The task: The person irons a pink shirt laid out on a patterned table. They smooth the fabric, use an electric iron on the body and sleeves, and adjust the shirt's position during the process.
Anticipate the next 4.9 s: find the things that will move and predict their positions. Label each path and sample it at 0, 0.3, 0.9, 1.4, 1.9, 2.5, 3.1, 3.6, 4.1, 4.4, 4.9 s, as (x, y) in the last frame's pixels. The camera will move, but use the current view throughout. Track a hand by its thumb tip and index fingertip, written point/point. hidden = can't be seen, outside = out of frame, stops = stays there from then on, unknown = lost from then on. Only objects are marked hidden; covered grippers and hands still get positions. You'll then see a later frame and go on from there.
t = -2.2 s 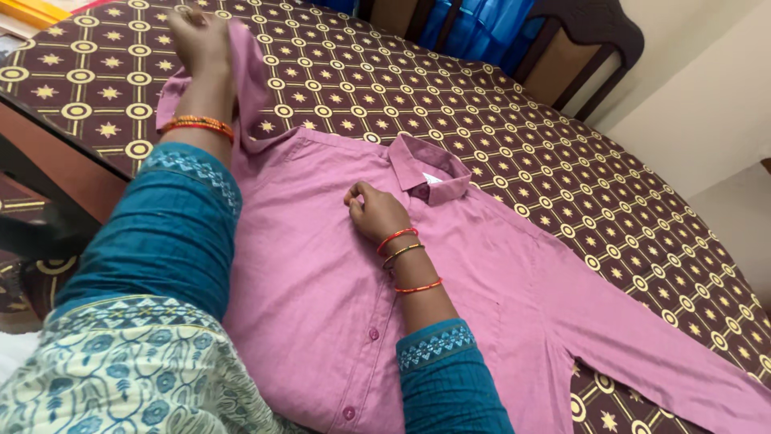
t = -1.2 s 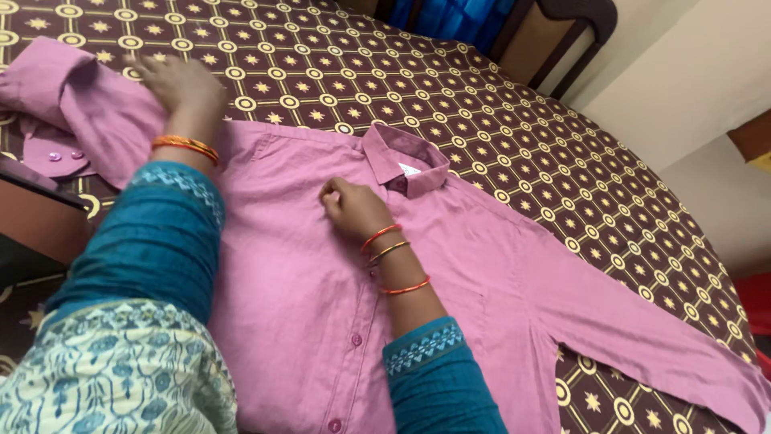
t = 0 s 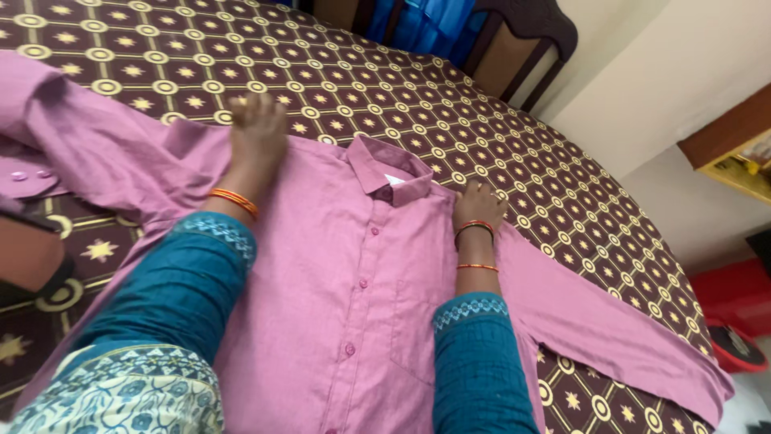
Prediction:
pink button-up shirt: (361, 293) (361, 310) (362, 325) stops
grey and orange electric iron: (24, 253) (24, 253) (24, 253) (24, 253) (24, 253) (24, 253) (24, 253) (24, 253) (24, 253) (24, 253) outside
left hand: (273, 122)/(274, 111) (280, 147)/(280, 129) (197, 142)/(173, 114) (240, 148)/(227, 125) (286, 173)/(273, 142) (342, 177)/(337, 147) (320, 232)/(310, 188) (311, 280)/(288, 231) (204, 352)/(182, 298) outside outside
right hand: (459, 191)/(473, 186) (443, 206)/(467, 195) (480, 234)/(500, 222) (501, 238)/(523, 243) (474, 232)/(499, 221) (464, 221)/(484, 206) (399, 252)/(422, 225) (428, 321)/(460, 286) (485, 383)/(516, 351) (494, 380)/(524, 350) (493, 382)/(518, 351)

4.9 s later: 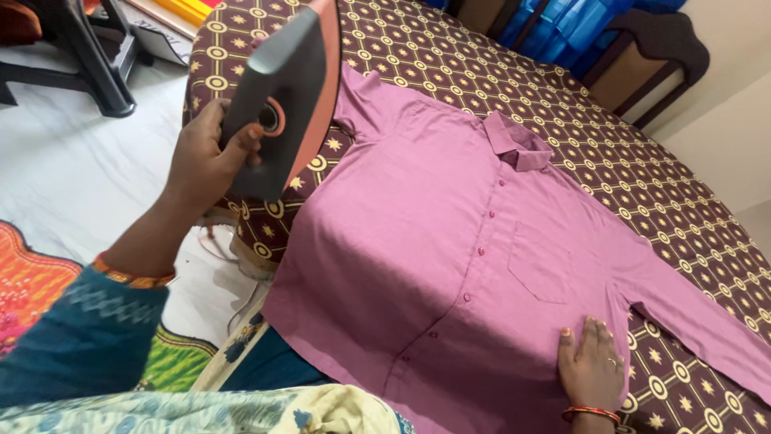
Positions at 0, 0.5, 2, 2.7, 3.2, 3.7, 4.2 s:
grey and orange electric iron: (281, 106) (352, 257) (407, 184) (428, 161) (428, 169) (438, 156) (410, 192)
left hand: (257, 130)/(248, 125) (331, 241)/(351, 227) (395, 123)/(400, 107) (395, 122)/(401, 106) (392, 119)/(397, 102) (387, 115)/(392, 97) (388, 114)/(393, 97)
right hand: (566, 331)/(592, 316) (531, 318)/(547, 301) (424, 150)/(427, 137) (443, 129)/(442, 118) (442, 138)/(439, 126) (451, 120)/(446, 116) (422, 162)/(415, 143)

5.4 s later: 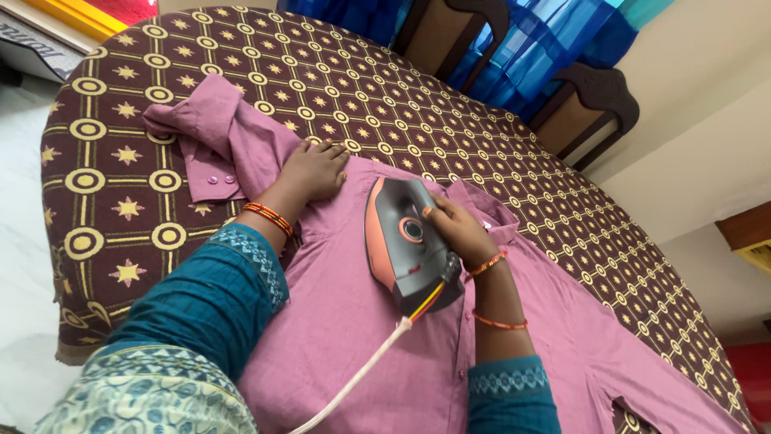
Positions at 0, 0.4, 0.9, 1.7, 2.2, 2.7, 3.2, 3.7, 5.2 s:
grey and orange electric iron: (410, 244) (423, 237) (453, 277) (418, 226) (410, 221) (458, 268) (454, 261) (459, 268) (433, 232)
left hand: (343, 171)/(347, 149) (369, 199)/(378, 176) (371, 197)/(379, 174) (366, 193)/(373, 169) (363, 189)/(370, 166) (364, 188)/(370, 166) (362, 181)/(365, 165) (448, 188)/(464, 180) (363, 164)/(355, 157)
right hand: (425, 212)/(421, 196) (439, 207)/(434, 195) (476, 247)/(464, 237) (438, 190)/(429, 195) (429, 185)/(422, 191) (479, 235)/(470, 239) (474, 228)/(470, 235) (473, 239)/(465, 233) (448, 197)/(437, 201)

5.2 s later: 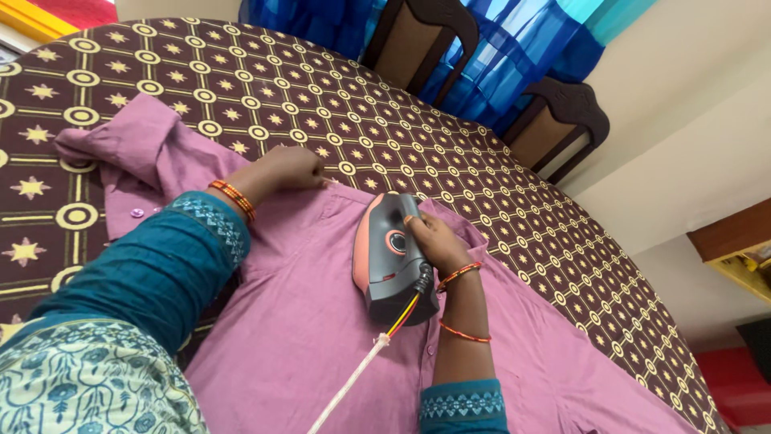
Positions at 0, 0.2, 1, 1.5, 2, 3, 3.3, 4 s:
grey and orange electric iron: (394, 256) (384, 253) (376, 270) (414, 271) (371, 277) (360, 373) (405, 289) (412, 319)
left hand: (324, 185)/(316, 177) (319, 176)/(313, 170) (316, 177)/(305, 165) (318, 175)/(306, 163) (317, 172)/(306, 162) (323, 233)/(335, 208) (315, 228)/(326, 202) (315, 228)/(326, 205)
right hand: (408, 219)/(398, 223) (397, 216)/(388, 223) (388, 235)/(384, 229) (431, 236)/(423, 238) (383, 241)/(375, 236) (376, 338)/(371, 303) (420, 250)/(416, 254) (435, 276)/(449, 248)

